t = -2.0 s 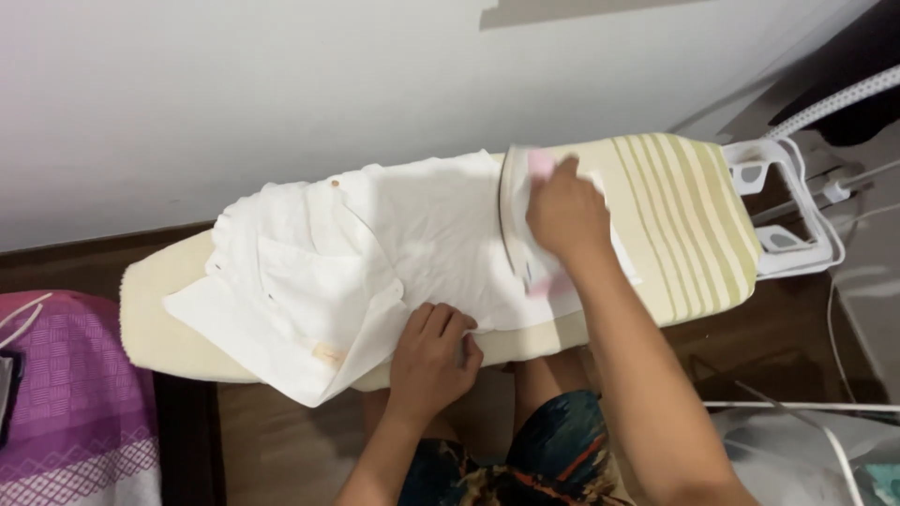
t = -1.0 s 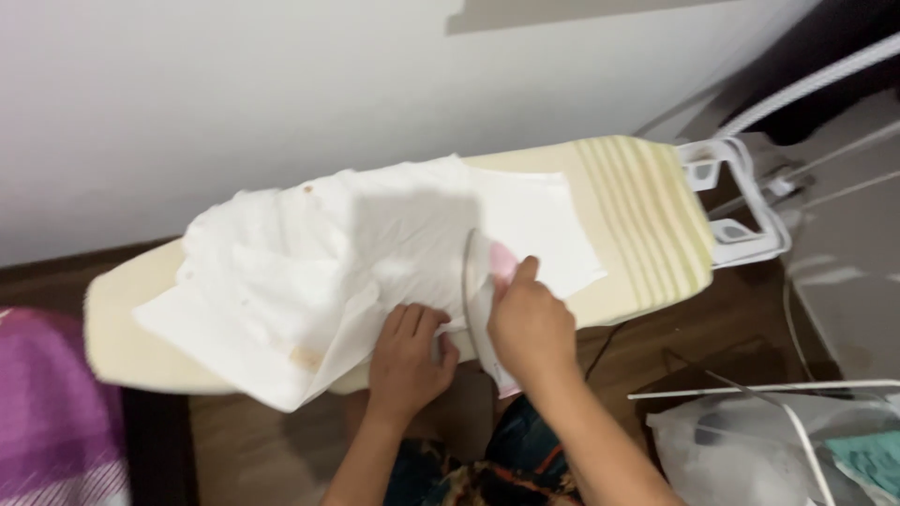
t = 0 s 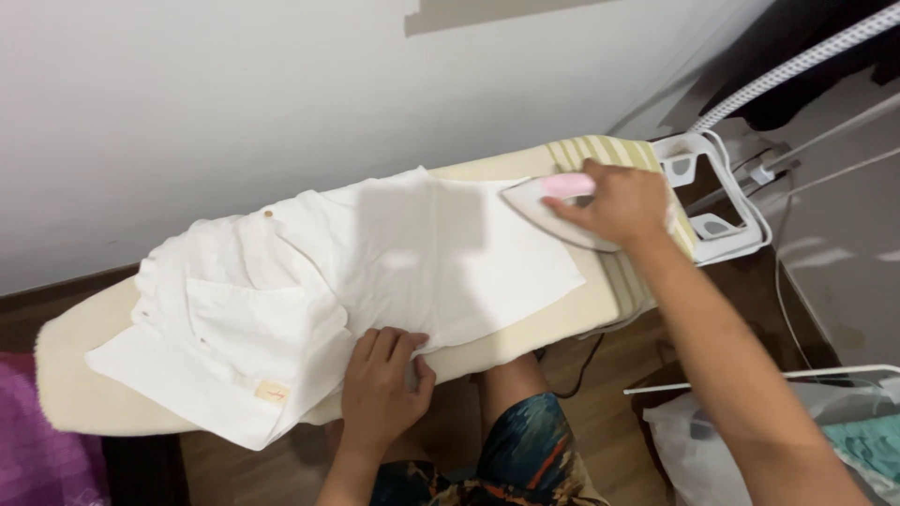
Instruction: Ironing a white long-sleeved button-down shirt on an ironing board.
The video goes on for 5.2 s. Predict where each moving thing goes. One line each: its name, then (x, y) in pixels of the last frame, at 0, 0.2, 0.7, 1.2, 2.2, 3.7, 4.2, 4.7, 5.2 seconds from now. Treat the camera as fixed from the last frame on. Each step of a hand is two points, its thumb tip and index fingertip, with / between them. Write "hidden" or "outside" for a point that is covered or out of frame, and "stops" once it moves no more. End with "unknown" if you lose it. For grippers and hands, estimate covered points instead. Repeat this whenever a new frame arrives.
pink and white iron: (579, 211) (562, 212) (610, 235) (476, 235) (524, 225) (629, 223) stops
white button-down shirt: (323, 295) (323, 298) (317, 294) (314, 293) (320, 297) (240, 179) (402, 217) (389, 289) (371, 292)
right hand: (536, 206)/(576, 186) (533, 201)/(571, 179) (589, 206)/(628, 209) (470, 200)/(500, 180) (518, 205)/(542, 189) outside (856, 42)/(837, 62) (501, 161)/(512, 166) (534, 243)/(551, 229)

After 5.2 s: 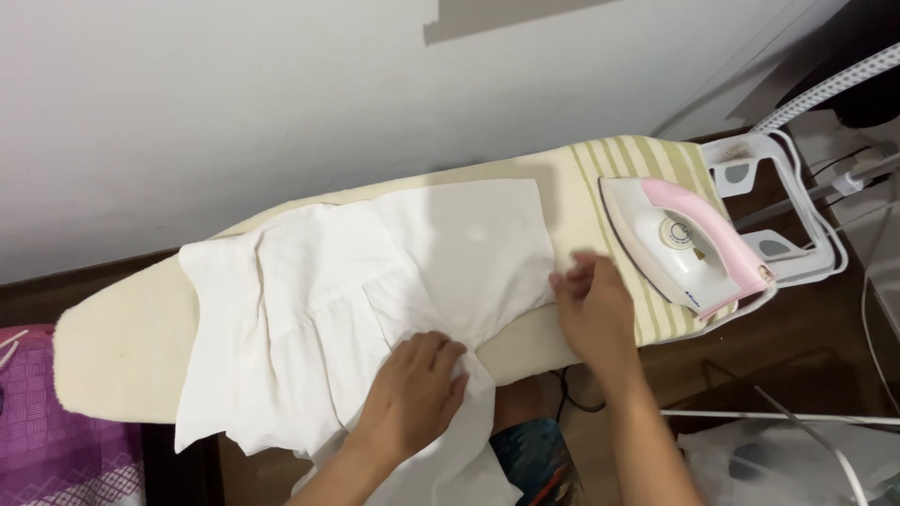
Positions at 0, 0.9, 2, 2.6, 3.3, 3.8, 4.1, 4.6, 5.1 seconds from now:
pink and white iron: (682, 247) (682, 247) (679, 237) (486, 267) (499, 277) (482, 260) (479, 247) (475, 253) (450, 208)
white button-down shirt: (366, 323) (371, 331) (372, 322) (366, 323) (366, 340) (368, 331) (371, 333) stops
left hand: (463, 381)/(462, 350) (396, 382)/(388, 382) (462, 276)/(459, 248) (425, 337)/(408, 347) (431, 344)/(414, 351) stops
right hand: (554, 275)/(576, 259) (560, 291)/(570, 292) (671, 223)/(730, 221) (475, 260)/(510, 256) (473, 277)/(514, 275) (450, 245)/(490, 247) (441, 230)/(483, 232) (442, 234)/(484, 236) (417, 193)/(458, 195)

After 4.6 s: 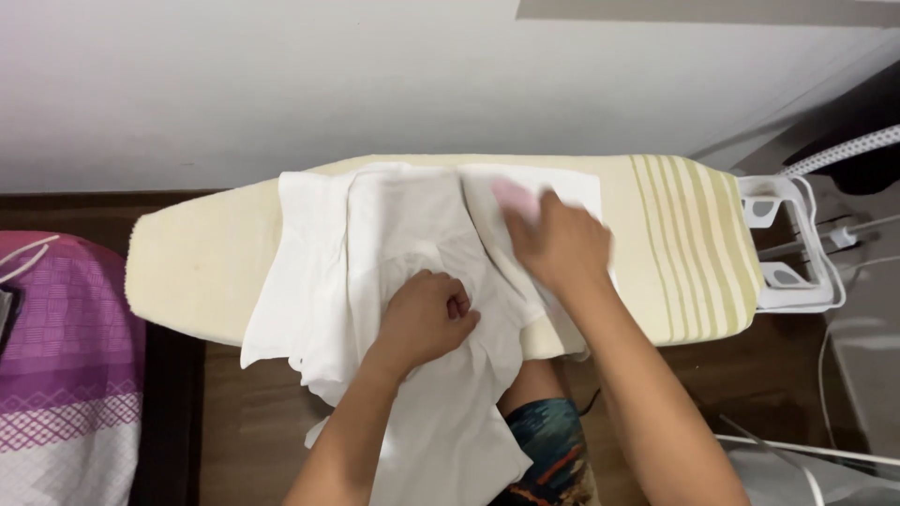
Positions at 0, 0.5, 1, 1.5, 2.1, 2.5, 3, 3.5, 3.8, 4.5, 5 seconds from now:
pink and white iron: (517, 239) (501, 193) (538, 270) (611, 189) (600, 260) (621, 258) (605, 189) (586, 196) (534, 178) (560, 247) (703, 236)
left hand: (473, 315)/(458, 315) (473, 314)/(459, 314) (473, 316)/(459, 315) (473, 317)/(458, 316) (478, 319)/(464, 317) (479, 319)/(465, 318) (479, 320)/(464, 320) (478, 322)/(464, 321) (476, 320)/(462, 319) (491, 297)/(474, 298) (528, 288)/(511, 222)
right hand: (509, 211)/(545, 220) (493, 168)/(528, 179) (535, 244)/(573, 249) (593, 169)/(637, 159) (585, 248)/(625, 230) (602, 278)/(626, 247) (578, 160)/(634, 174) (556, 183)/(606, 179) (514, 152)/(561, 180) (545, 212)/(576, 224) (698, 197)/(736, 216)

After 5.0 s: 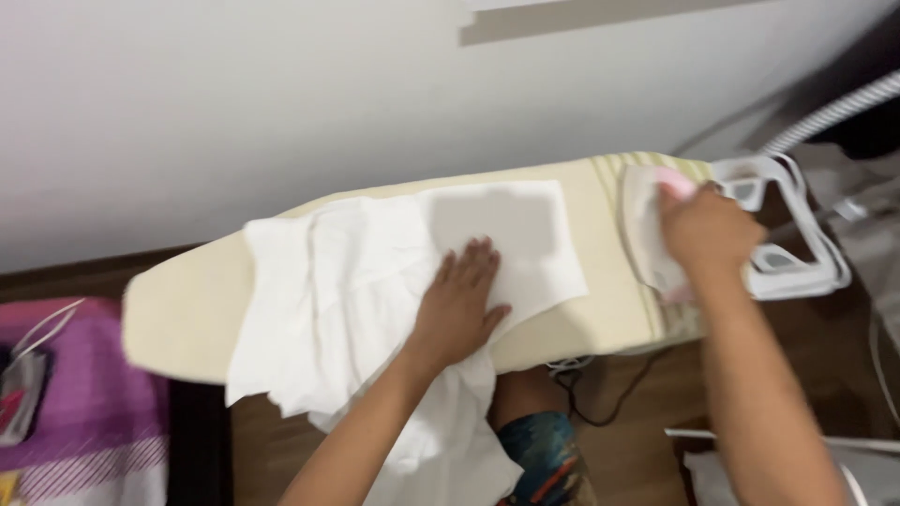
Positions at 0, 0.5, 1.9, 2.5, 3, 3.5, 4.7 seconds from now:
pink and white iron: (668, 229) (688, 280) stops
white button-down shirt: (394, 309) (393, 338) outside (188, 317) hidden hidden (384, 310)
left hand: (500, 299)/(475, 238) (315, 235)/(300, 217) unknown
right hand: (660, 191)/(706, 205) (537, 222)/(573, 165) (406, 328)/(384, 287) (711, 74)/(744, 78) unknown

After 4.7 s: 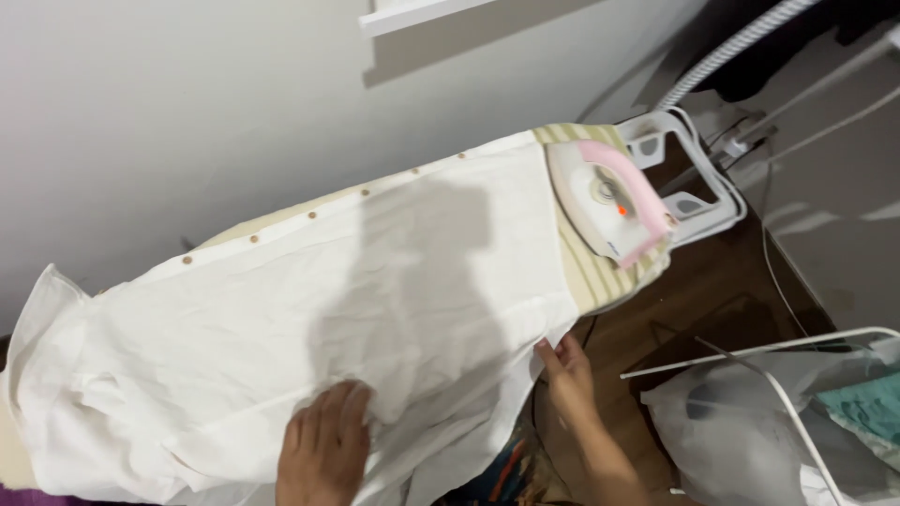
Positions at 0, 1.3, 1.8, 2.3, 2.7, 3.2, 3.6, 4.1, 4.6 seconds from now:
pink and white iron: (609, 201) (612, 195) (533, 216) (579, 181) (569, 228) (610, 228) (571, 200) (530, 194) (573, 254)
white button-down shirt: (316, 344) (334, 321) (342, 335) (355, 338) (351, 336) (359, 331) (356, 330) (355, 329) (342, 338)
left hand: (373, 428)/(361, 393) (433, 202)/(411, 179) (454, 198)/(425, 186) (453, 187)/(432, 189) (472, 187)/(456, 192) (519, 177)/(501, 180) (510, 170)/(494, 170) (415, 192)/(395, 194) (386, 214)/(364, 216)
right hand: (545, 342)/(550, 329) (606, 169)/(649, 155) (530, 184)/(556, 186) (562, 149)/(603, 149) (547, 206)/(591, 206) (589, 197)/(628, 209) (553, 167)/(597, 176) (511, 159)/(552, 165) (548, 237)/(583, 220)

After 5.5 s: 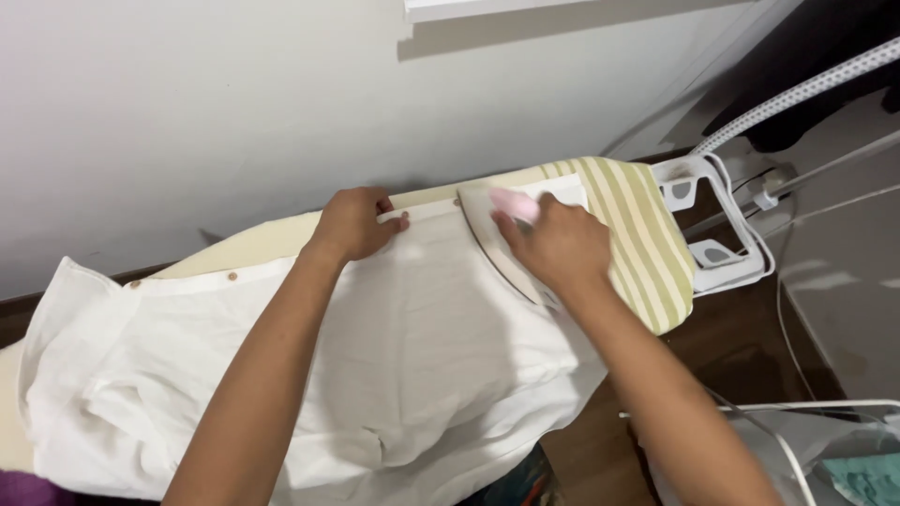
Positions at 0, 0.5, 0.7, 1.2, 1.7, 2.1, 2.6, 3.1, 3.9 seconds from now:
pink and white iron: (517, 242) (555, 235) (509, 247) (476, 244) (457, 255) (422, 244) (633, 268) outside (641, 289)
left hand: (408, 221)/(386, 216) (404, 217)/(386, 219) (396, 223)/(373, 227) (354, 235)/(319, 239) (333, 232)/(310, 232) (280, 254)/(258, 253) (257, 266)/(226, 243) (421, 433)/(412, 418) (619, 410)/(605, 381)
right hand: (502, 217)/(549, 227) (540, 232)/(572, 200) (488, 238)/(530, 218) (445, 222)/(497, 224) (433, 241)/(483, 233) (393, 235)/(445, 233) (610, 245)/(659, 250) (896, 320)/outside (637, 260)/(675, 253)

